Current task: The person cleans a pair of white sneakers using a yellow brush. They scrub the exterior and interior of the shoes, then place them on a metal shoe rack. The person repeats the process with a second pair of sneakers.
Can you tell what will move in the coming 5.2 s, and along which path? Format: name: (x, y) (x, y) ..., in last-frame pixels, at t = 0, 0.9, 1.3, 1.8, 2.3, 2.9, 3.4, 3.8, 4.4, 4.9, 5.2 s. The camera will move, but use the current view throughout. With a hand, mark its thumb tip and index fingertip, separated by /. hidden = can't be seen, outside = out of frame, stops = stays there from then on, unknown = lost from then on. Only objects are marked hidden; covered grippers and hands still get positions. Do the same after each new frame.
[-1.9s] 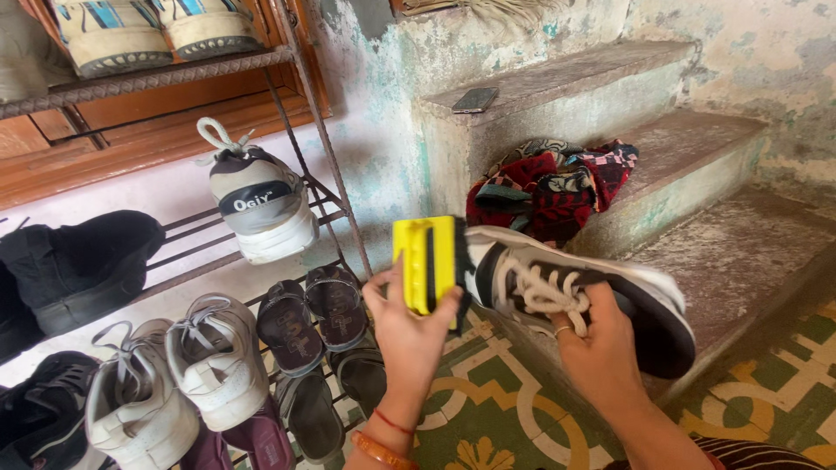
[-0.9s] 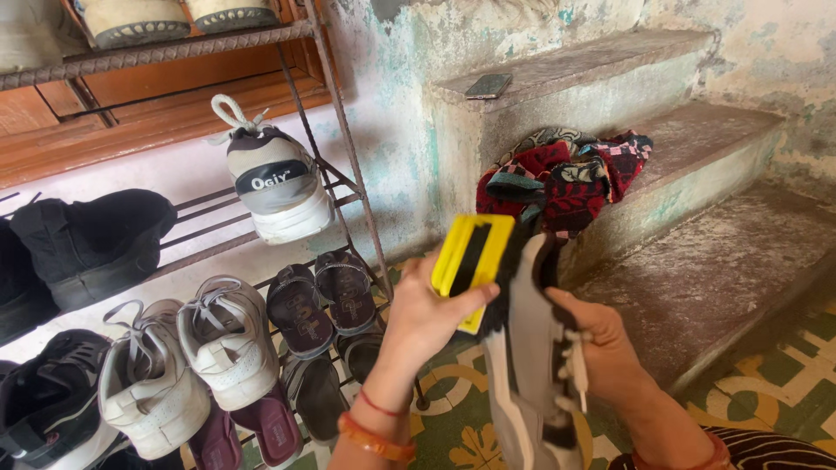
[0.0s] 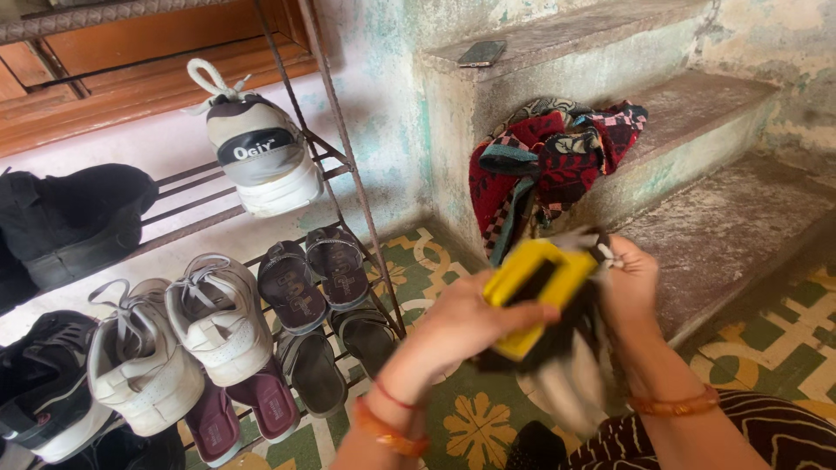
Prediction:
yellow scrub brush: (538, 299) (480, 241) (418, 235) hidden hidden hidden hidden hidden hidden hidden hidden
grey and black Ogiy sneaker: (575, 339) (550, 269) (552, 268) (568, 243) (195, 150) (116, 202) (154, 213) (188, 231) (172, 181) stops
left hand: (537, 322)/(514, 305) (509, 281)/(463, 238) (467, 258)/(417, 226) (578, 374)/(502, 246) (295, 328)/(51, 267) outside outside (181, 314)/(13, 233) (201, 274)/(96, 230) (287, 283)/(278, 278) (204, 319)/(164, 304)
right hand: (586, 257)/(579, 249) (567, 254)/(565, 243) (558, 267)/(554, 252) (636, 243)/(617, 220) (287, 422)/(255, 202) (127, 361)/(24, 277) (186, 292)/(88, 194) (240, 257)/(182, 190) (239, 265)/(201, 176) (286, 329)/(271, 276) (282, 375)/(254, 320)

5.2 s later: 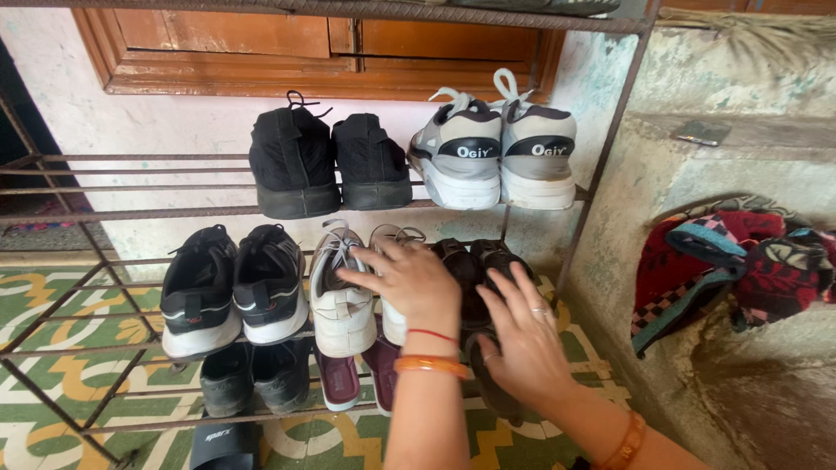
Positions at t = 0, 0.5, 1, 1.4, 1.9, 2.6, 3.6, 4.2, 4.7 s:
yellow scrub brush: hidden hidden hidden hidden (616, 450) (696, 358) (748, 307) (698, 279) (692, 298)
white lace-up sneaker: (396, 281) (404, 297) outside (766, 409) (748, 428) (734, 384) (778, 372) (812, 347) (777, 345)
white lace-up sneaker: (341, 294) (340, 271) outside (683, 398) (736, 422) stops
left hand: (431, 268)/(403, 244) (360, 272)/(356, 274) (685, 420)/(650, 353) (665, 418)/(680, 398) outside/(630, 447) (661, 335)/(642, 315) (751, 330)/(726, 289) (711, 287)/(697, 265) (685, 316)/(676, 288)
right hand: (482, 341)/(481, 285) (418, 326)/(416, 288) outside/(792, 385) (818, 434)/(809, 401) (717, 425)/(787, 439) (789, 365)/(779, 357) (803, 342)/(803, 321) (813, 383)/(817, 349) (780, 399)/(776, 385)

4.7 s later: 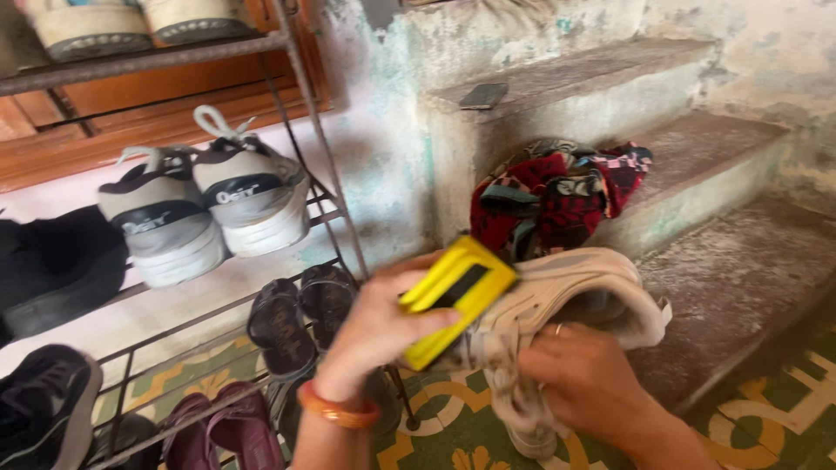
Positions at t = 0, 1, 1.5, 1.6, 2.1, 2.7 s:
yellow scrub brush: (456, 300) (468, 315) (452, 294) (404, 285) (521, 294) (551, 335)
white lace-up sneaker: (555, 307) (479, 375) (550, 312) (547, 302) (557, 303) (638, 265)
left hand: (449, 324)/(444, 293) (461, 321)/(452, 291) (442, 305)/(417, 270) (424, 282)/(383, 259) (533, 299)/(475, 256) (550, 341)/(541, 309)
right hand: (544, 378)/(532, 370) (466, 459)/(463, 450) (542, 352)/(537, 335) (553, 330)/(559, 314) (590, 293)/(598, 280) (683, 262)/(650, 248)

